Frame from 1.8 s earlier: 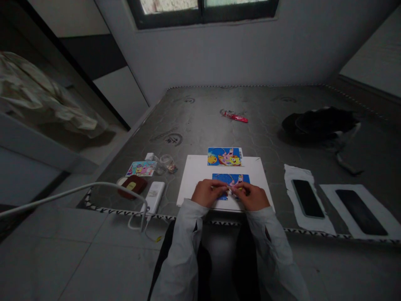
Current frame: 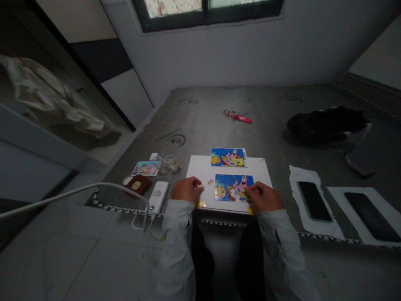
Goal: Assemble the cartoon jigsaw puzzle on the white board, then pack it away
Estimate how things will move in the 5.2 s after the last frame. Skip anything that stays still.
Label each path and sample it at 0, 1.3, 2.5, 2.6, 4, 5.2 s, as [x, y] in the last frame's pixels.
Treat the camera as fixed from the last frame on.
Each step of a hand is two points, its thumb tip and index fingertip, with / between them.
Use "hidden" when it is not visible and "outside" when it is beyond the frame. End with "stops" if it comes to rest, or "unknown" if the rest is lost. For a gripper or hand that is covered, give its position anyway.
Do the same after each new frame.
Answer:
small pink jigsaw piece: [210, 182] [210, 182] [210, 182] [210, 182] [227, 187] [231, 191]
left hand: [202, 188]/[200, 185] [206, 186]/[206, 182] [200, 193]/[199, 189] [199, 195]/[200, 191] [224, 188]/[225, 183] [226, 192]/[225, 189]
right hand: [246, 188]/[250, 193] [247, 187]/[250, 192] [248, 188]/[251, 192] [248, 188]/[251, 192] [239, 190]/[239, 192] [236, 190]/[237, 194]

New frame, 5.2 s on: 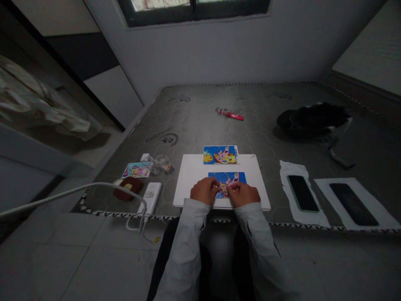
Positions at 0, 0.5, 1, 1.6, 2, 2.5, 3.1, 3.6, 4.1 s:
left hand: [219, 190]/[218, 187] [219, 189]/[218, 187] [219, 189]/[218, 187] [219, 189]/[218, 187] [220, 189]/[218, 187] [220, 190]/[218, 187] [223, 191]/[222, 188] [212, 187]/[211, 184] [201, 177]/[200, 177]
right hand: [229, 187]/[230, 190] [228, 187]/[231, 191] [227, 191]/[229, 186] [234, 193]/[236, 195] [233, 193]/[234, 194] [232, 192]/[234, 193] [235, 193]/[236, 192] [249, 186]/[249, 186] [254, 178]/[255, 177]

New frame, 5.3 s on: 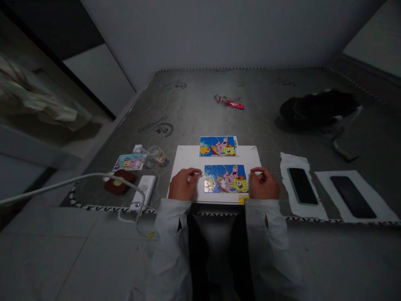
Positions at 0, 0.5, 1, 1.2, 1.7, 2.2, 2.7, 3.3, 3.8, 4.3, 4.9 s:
left hand: [197, 177]/[200, 172] [221, 183]/[220, 184] [223, 181]/[224, 181] [220, 179]/[221, 180] [224, 182]/[222, 180] [222, 177]/[221, 179] [222, 181]/[220, 183] [224, 184]/[220, 185] [212, 177]/[209, 178] [196, 172]/[195, 173] [189, 172]/[194, 176]
right hand: [252, 174]/[251, 172] [231, 181]/[229, 179] [228, 181]/[228, 180] [229, 180]/[229, 182] [231, 175]/[231, 177] [228, 184]/[227, 183] [230, 182]/[230, 181] [228, 183]/[228, 182] [238, 177]/[237, 176] [265, 171]/[266, 170] [263, 176]/[263, 176]

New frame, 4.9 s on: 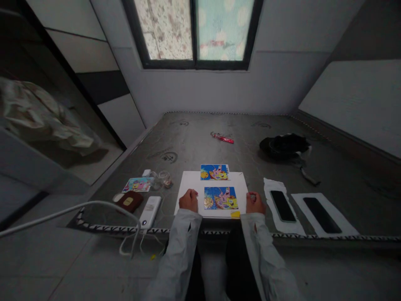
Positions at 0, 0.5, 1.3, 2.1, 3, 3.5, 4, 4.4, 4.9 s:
left hand: [193, 191]/[197, 194] [196, 199]/[199, 202] [207, 222]/[209, 206] [207, 218]/[208, 204] [212, 210]/[209, 196] stops
right hand: [249, 194]/[249, 195] [247, 204]/[246, 203] [237, 217]/[235, 206] [236, 215]/[234, 205] [232, 211]/[231, 199] stops

